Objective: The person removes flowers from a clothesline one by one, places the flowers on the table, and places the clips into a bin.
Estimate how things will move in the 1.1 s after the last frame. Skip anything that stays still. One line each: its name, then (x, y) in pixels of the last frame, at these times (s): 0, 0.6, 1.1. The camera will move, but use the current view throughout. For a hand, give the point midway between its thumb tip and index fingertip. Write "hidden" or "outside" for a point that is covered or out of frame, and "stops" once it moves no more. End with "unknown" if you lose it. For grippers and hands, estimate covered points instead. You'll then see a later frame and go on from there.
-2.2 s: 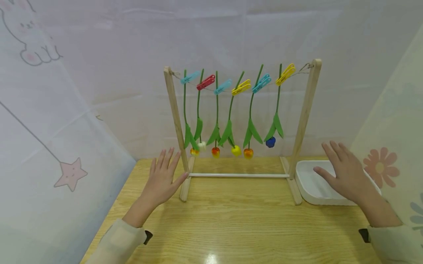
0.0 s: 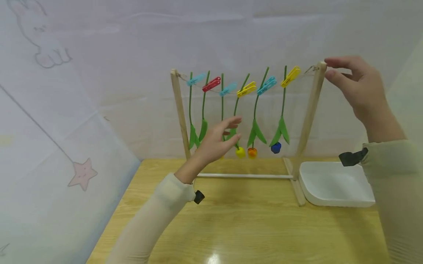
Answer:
left hand: (236, 127) (255, 122) (269, 112)
right hand: (320, 70) (306, 64) (293, 67)

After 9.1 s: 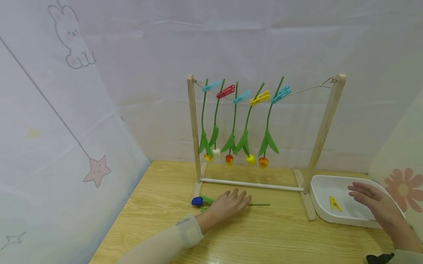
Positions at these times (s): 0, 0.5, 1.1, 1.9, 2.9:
blue artificial tulip: (211, 201) (238, 204) stops
left hand: (238, 200) (236, 195) (241, 184) (249, 157) (252, 133)
right hand: (346, 189) (342, 176) (335, 159) (320, 131) (304, 98)

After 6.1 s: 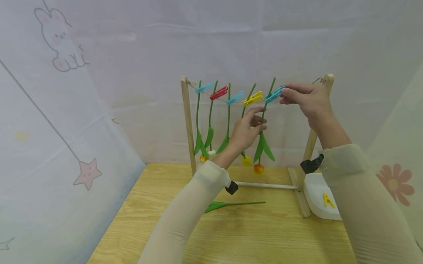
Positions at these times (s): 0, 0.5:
teal clothespin: (276, 94) (285, 92)
right hand: (276, 89) (286, 88)

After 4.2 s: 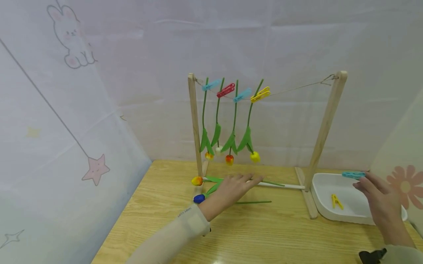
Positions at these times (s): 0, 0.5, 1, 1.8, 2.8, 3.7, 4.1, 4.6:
orange artificial tulip: (223, 180) (223, 183) (223, 186) (225, 192) (222, 192) (234, 197) stops
teal clothespin: (354, 175) (356, 177) (357, 180) (352, 181) (350, 186) (345, 197) stops
left hand: (248, 181) (246, 185) (246, 189) (247, 193) (248, 193) (244, 170) (240, 156) (237, 144)
right hand: (355, 176) (356, 179) (356, 183) (351, 184) (352, 184) (342, 167) (334, 155) (322, 142)

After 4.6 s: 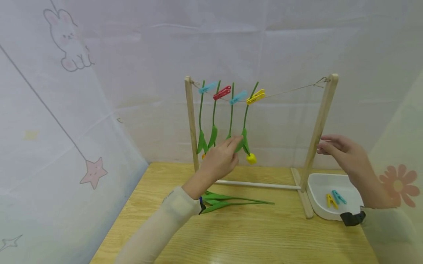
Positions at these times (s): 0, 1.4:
left hand: (234, 145) (242, 116)
right hand: (316, 142) (273, 97)

